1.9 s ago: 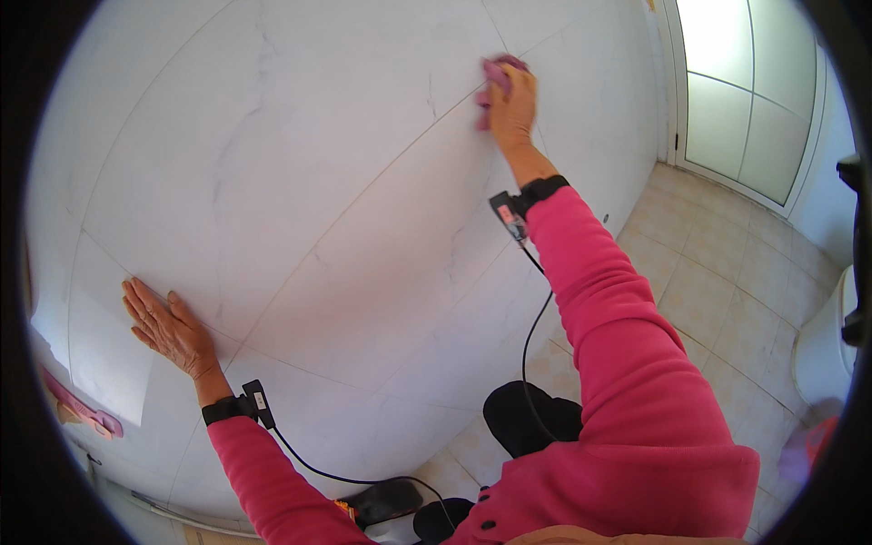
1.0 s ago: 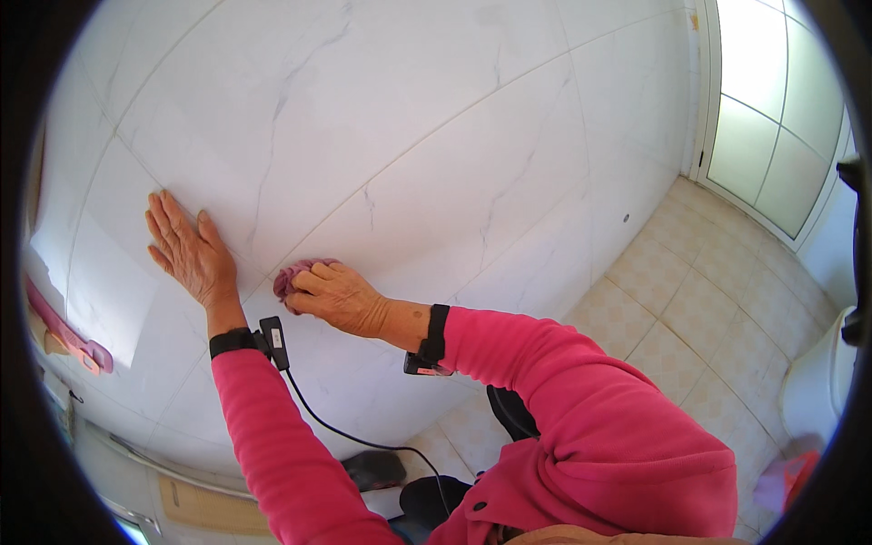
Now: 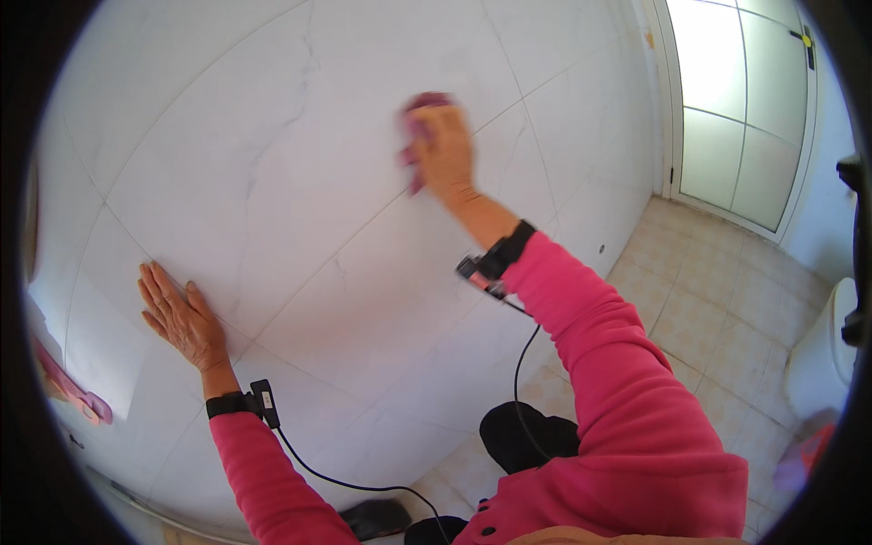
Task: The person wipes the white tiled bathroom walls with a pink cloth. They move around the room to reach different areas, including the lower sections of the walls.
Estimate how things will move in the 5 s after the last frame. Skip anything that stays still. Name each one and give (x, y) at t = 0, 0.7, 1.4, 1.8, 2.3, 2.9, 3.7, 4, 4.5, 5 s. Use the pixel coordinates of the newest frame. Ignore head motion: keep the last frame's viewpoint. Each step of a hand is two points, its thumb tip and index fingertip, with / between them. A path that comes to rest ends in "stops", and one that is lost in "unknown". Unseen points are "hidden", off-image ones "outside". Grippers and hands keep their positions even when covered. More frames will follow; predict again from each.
pink cloth: (422, 125) (507, 99) (483, 82) (487, 76) (266, 248) (402, 179) (465, 163) (291, 278) (263, 390) (434, 220)
right hand: (416, 148)/(412, 130) (506, 89)/(510, 82) (468, 55)/(487, 55) (481, 57)/(490, 51) (271, 272)/(266, 270) (407, 202)/(397, 192) (462, 169)/(460, 146) (310, 297)/(282, 285) (276, 411)/(260, 414) (441, 243)/(427, 226)

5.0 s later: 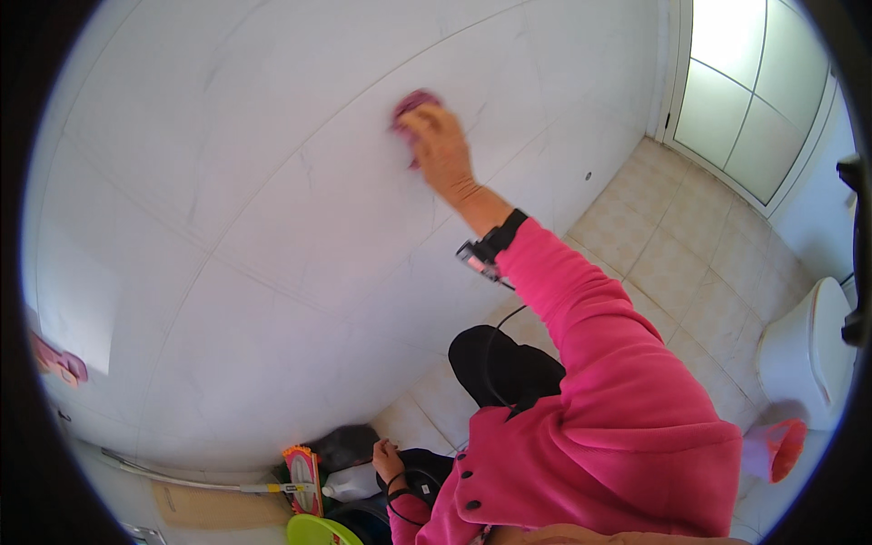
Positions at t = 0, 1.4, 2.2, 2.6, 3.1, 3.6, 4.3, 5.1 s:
pink cloth: (414, 114) (167, 329) (225, 260) (224, 280) (144, 397) (134, 417) (113, 374) (105, 400)
left hand: (387, 443)/(387, 440) (212, 354)/(187, 346) (259, 260)/(218, 245) (249, 286)/(223, 271) (156, 398)/(136, 399) (138, 409)/(130, 420) (124, 369)/(106, 363) (109, 398)/(97, 400)
right hand: (420, 140)/(406, 120) (194, 349)/(167, 339) (198, 204)/(164, 186) (204, 181)/(174, 162) (207, 171)/(179, 158) (211, 167)/(183, 156) (219, 178)/(189, 173) (218, 173)/(187, 170)

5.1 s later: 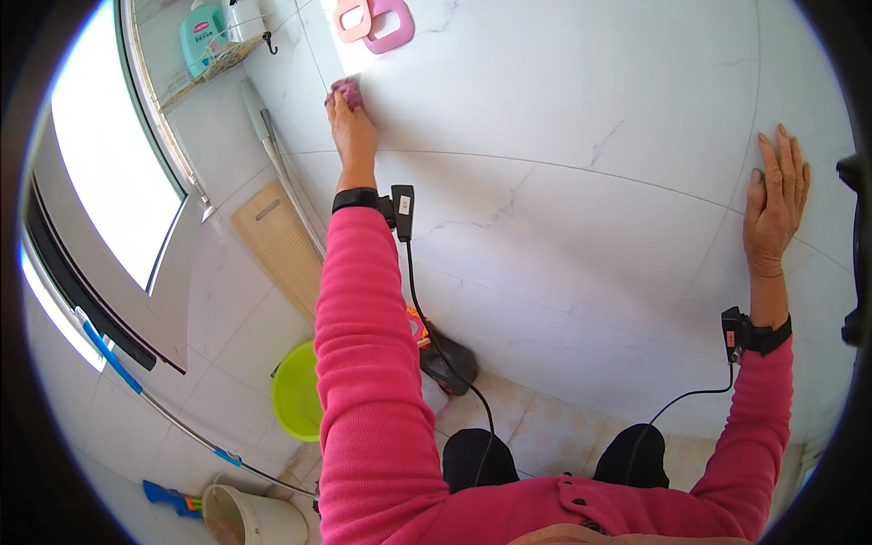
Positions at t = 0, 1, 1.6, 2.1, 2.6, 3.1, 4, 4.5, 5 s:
pink cloth: (346, 94) (357, 73) (354, 75) (355, 104) (353, 100) (354, 97) (343, 75) (397, 182) (500, 292)
left hand: (355, 99)/(335, 83) (357, 93)/(346, 72) (355, 97)/(343, 78) (360, 109)/(343, 86) (357, 108)/(344, 81) (357, 107)/(344, 82) (346, 77)/(335, 69) (404, 191)/(388, 174) (508, 293)/(490, 280)

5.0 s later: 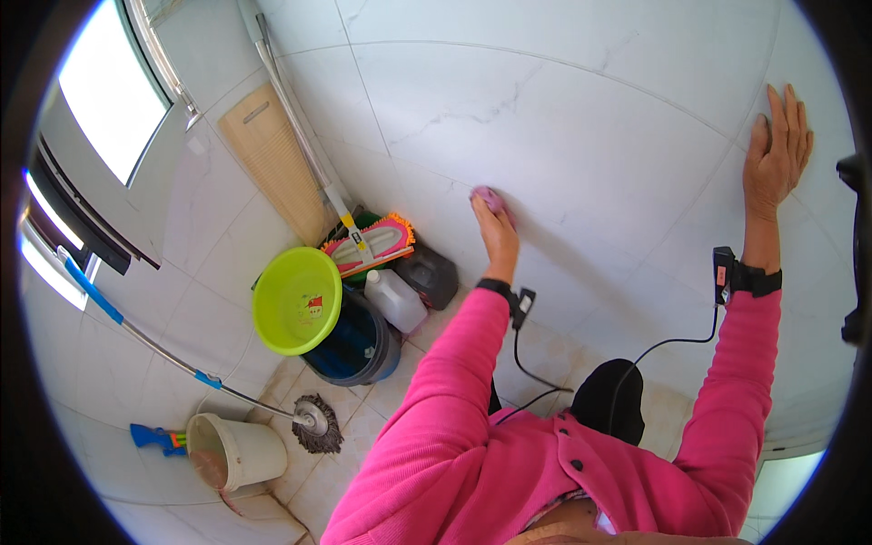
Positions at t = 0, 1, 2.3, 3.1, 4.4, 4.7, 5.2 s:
pink cloth: (489, 202) (367, 123) (642, 140) (389, 142) (591, 164) (440, 134) (394, 170)
left hand: (498, 204)/(479, 189) (378, 125)/(364, 117) (649, 171)/(672, 137) (390, 137)/(386, 128) (594, 185)/(611, 157) (454, 141)/(431, 121) (399, 171)/(391, 160)
right hand: (763, 114)/(765, 88) (787, 125)/(786, 97) (751, 115)/(753, 88) (767, 123)/(767, 95) (759, 122)/(758, 96) (767, 123)/(765, 97) (774, 124)/(778, 98)

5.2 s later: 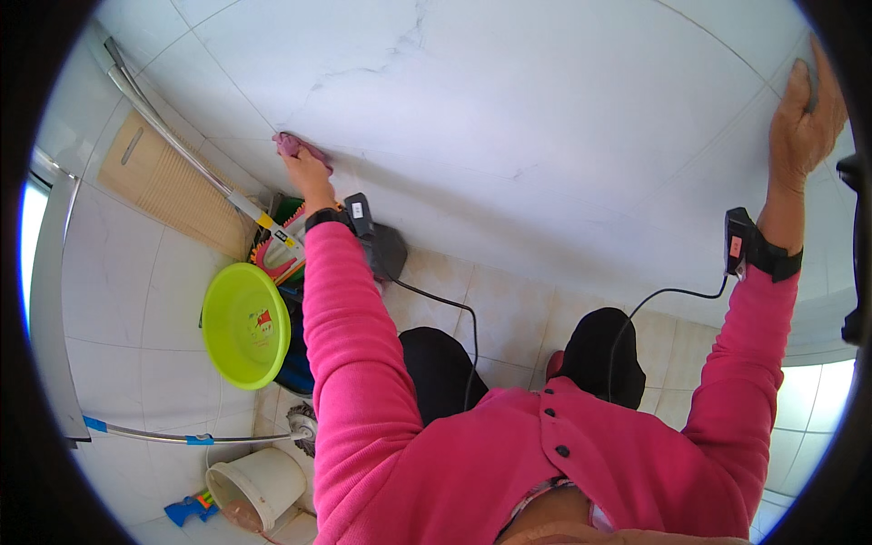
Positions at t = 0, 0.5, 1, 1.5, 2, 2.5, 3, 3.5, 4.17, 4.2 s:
pink cloth: (298, 149) (462, 160) (580, 192) (446, 138) (484, 109) (601, 191) (372, 160) (573, 28) (528, 109) (501, 103)
left hand: (305, 148)/(293, 138) (497, 163)/(443, 152) (593, 215)/(581, 177) (445, 140)/(417, 125) (489, 114)/(455, 94) (598, 206)/(614, 185) (364, 148)/(350, 147) (582, 41)/(562, 3) (521, 122)/(511, 93) (497, 113)/(480, 87)

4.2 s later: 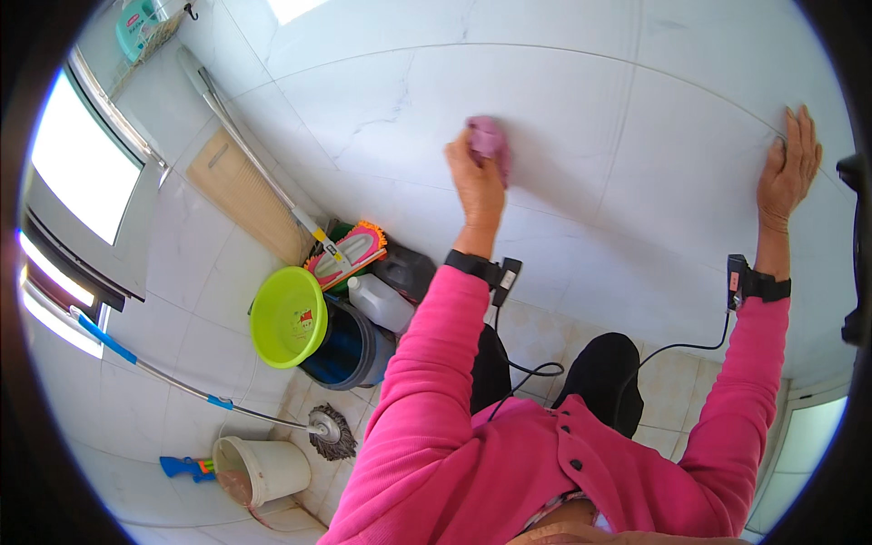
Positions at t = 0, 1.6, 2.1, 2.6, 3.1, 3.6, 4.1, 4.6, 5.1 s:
pink cloth: (486, 143) (517, 212) (363, 201) (388, 188) (522, 225) (605, 249) (559, 275) (481, 285) (388, 263)
left hand: (484, 151)/(470, 132) (518, 216)/(510, 206) (356, 199)/(348, 197) (394, 192)/(372, 182) (517, 216)/(522, 224) (607, 249)/(598, 244) (555, 271)/(555, 255) (481, 286)/(480, 273) (383, 258)/(383, 255)

